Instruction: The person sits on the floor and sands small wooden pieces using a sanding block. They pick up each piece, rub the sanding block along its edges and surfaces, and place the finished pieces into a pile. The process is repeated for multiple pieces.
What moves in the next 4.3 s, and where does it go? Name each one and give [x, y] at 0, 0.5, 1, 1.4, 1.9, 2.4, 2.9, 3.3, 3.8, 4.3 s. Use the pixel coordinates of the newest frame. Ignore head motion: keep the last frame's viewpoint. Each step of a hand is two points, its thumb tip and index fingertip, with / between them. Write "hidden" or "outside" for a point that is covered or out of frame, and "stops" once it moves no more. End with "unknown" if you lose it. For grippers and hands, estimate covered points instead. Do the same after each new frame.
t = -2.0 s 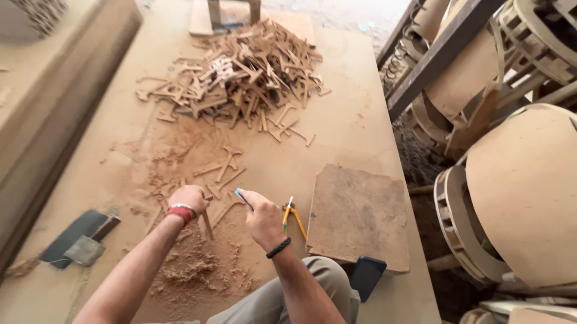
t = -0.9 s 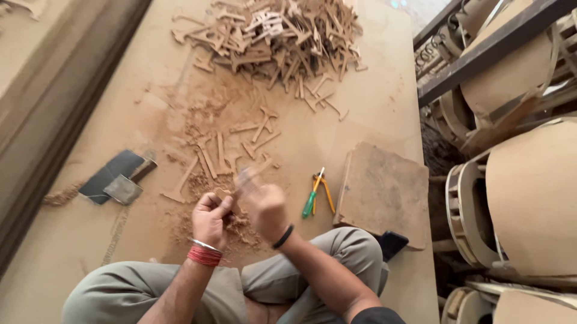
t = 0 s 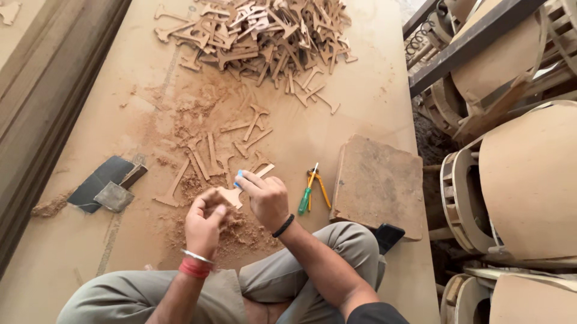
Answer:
dark sanding block with blue tip: [241, 179] [235, 191] [258, 167] [246, 176] [237, 190] [270, 159] [247, 190] [241, 188] [274, 155] [236, 195]
T-shaped wooden piece: [246, 183] [246, 186] [236, 193] [231, 197] [232, 196] [244, 192] [254, 184] [248, 183] [246, 193] [247, 192]
left hand: [221, 203]/[217, 187] [226, 209]/[226, 205] [224, 208]/[224, 217] [218, 210]/[221, 219] [219, 208]/[224, 215] [220, 208]/[225, 210] [224, 205]/[230, 207] [226, 206]/[229, 211] stops
right hand: [248, 191]/[237, 181] [241, 209]/[231, 188] [255, 194]/[244, 172] [247, 196]/[237, 178] [247, 200]/[235, 184] [268, 186]/[258, 168] [261, 189]/[247, 180] [260, 188]/[245, 181] [273, 184]/[260, 165] [251, 200]/[237, 187]

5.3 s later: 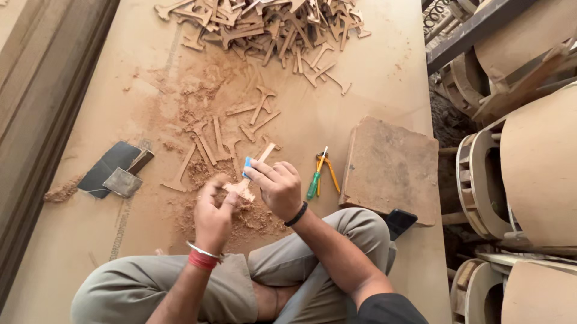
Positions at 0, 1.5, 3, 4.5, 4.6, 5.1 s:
dark sanding block with blue tip: [250, 167] [243, 180] [228, 210] [250, 171] [236, 191] [224, 204]
T-shaped wooden piece: [252, 171] [248, 177] [210, 185] [210, 188] [203, 182] [194, 186]
left hand: [233, 192]/[226, 179] [231, 195]/[232, 199] [221, 185]/[222, 182] [223, 188]/[228, 186] [218, 187]/[226, 187] [214, 183]/[222, 179]
right hand: [263, 178]/[250, 168] [264, 185]/[248, 170] [242, 213]/[227, 203] [252, 195]/[243, 185] [246, 205]/[233, 196] [235, 218]/[223, 207]

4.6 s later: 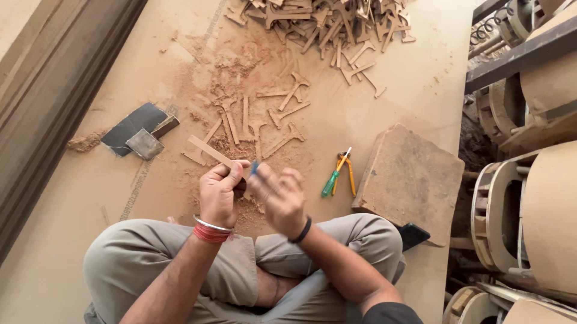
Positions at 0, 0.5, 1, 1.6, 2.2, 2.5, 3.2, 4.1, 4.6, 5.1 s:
dark sanding block with blue tip: [257, 173] [243, 183] [261, 168] [251, 182] [261, 162] [249, 178] [269, 170] [256, 173] [254, 181] [273, 158]
T-shaped wooden piece: [223, 158] [215, 160] [225, 160] [218, 162] [221, 162] [220, 163] [215, 163] [219, 164] [228, 171] [240, 174]
left hand: [237, 165]/[245, 166] [235, 161]/[243, 158] [240, 165]/[247, 169] [238, 169]/[241, 162] [232, 161]/[240, 159] [233, 165]/[239, 161] [227, 163]/[233, 162] [231, 164]/[237, 164] [234, 165]/[243, 165] [240, 168]/[250, 168]
right hand: [264, 188]/[253, 177] [251, 199]/[242, 186] [270, 183]/[257, 169] [265, 198]/[254, 183] [264, 188]/[255, 169] [254, 196]/[245, 183] [281, 174]/[272, 164] [265, 188]/[254, 175] [268, 190]/[256, 180] [268, 178]/[264, 167]

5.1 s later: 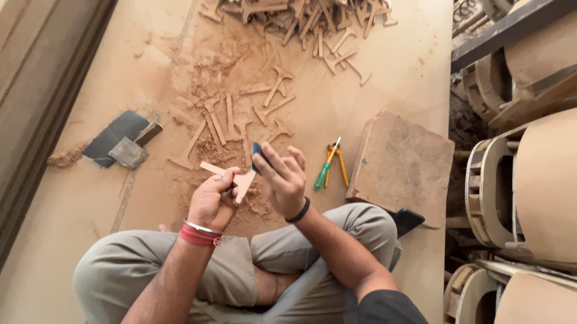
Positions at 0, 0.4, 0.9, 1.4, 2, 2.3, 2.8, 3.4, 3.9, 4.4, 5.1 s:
dark sanding block with blue tip: [259, 157] [253, 164] [253, 166] [269, 155] [231, 195] [231, 195] [252, 167] [231, 191] [251, 182] [250, 175] [264, 163]
T-shaped wooden piece: [228, 175] [203, 167] [215, 179] [232, 183] [207, 168] [211, 168] [214, 172] [217, 174] [215, 175] [216, 169] [222, 169]
left hand: [227, 169]/[238, 169] [220, 170]/[227, 169] [234, 176]/[236, 172] [239, 178]/[241, 175] [223, 167]/[230, 167] [224, 167]/[230, 168] [218, 168]/[226, 166] [221, 170]/[229, 170] [216, 169]/[224, 169] [221, 168]/[229, 168] [231, 175]/[238, 177]
right hand: [255, 177]/[249, 167] [259, 182]/[247, 168] [267, 169]/[255, 157] [275, 170]/[263, 157] [245, 199]/[234, 190] [243, 199]/[232, 189] [256, 193]/[244, 181] [244, 208]/[227, 198] [255, 191]/[244, 186] [259, 187]/[244, 181] [273, 177]/[258, 160]

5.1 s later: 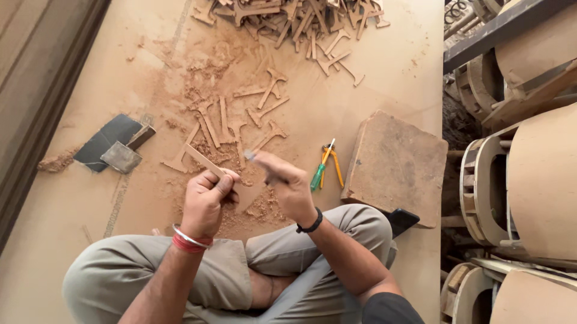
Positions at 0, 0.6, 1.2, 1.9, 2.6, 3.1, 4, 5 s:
dark sanding block with blue tip: [260, 164] [248, 174] [248, 160] [239, 170] [221, 193] [251, 174] [280, 158] [249, 194]
T-shaped wooden piece: [217, 171] [204, 170] [204, 171] [201, 163] [203, 160] [179, 159] hidden hidden
left hand: [227, 177]/[233, 179] [217, 171]/[224, 173] [217, 172]/[225, 173] [217, 169]/[223, 167] [216, 147]/[221, 149] [205, 148]/[203, 165] [164, 80]/[145, 72] [283, 28]/outside
right hand: [269, 179]/[254, 162] [259, 192]/[242, 180] [253, 184]/[239, 171] [249, 183]/[235, 173] [233, 195]/[211, 188] [255, 181]/[237, 166] [283, 159]/[272, 143] [248, 195]/[248, 194]

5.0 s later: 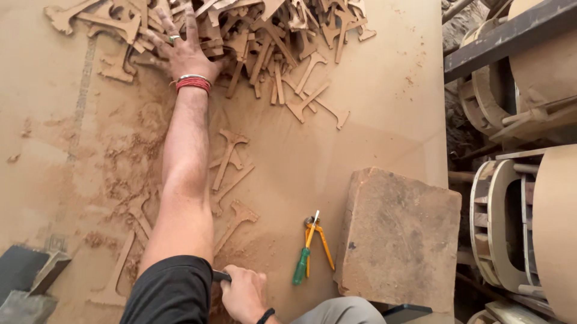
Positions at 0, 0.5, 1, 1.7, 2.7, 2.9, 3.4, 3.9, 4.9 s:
dark sanding block with blue tip: [222, 276] [218, 274] [208, 268] [282, 242] [260, 244] [194, 298] [219, 248] [218, 258] [204, 266]
bunch of T-shaped wooden pieces: [203, 25] [207, 19] [203, 119] [200, 215] [194, 196] stops
T-shaped wooden piece: hidden hidden hidden hidden [187, 262] [194, 266] [205, 271] [201, 269] [217, 272]
left hand: [237, 57]/outside [185, 24]/outside [220, 125]/[231, 103] [200, 255]/[193, 226] [181, 272]/[165, 254] [186, 278]/[180, 265] [195, 276]/[185, 262] [188, 284]/[180, 272] [194, 307]/[199, 286]
right hand: [220, 279]/[221, 275] [217, 278]/[219, 269] [204, 269]/[207, 259] [273, 253]/[269, 252] [259, 244]/[254, 228] [206, 304]/[176, 286] [228, 276]/[212, 252] [226, 283]/[206, 261] [207, 279]/[200, 260]

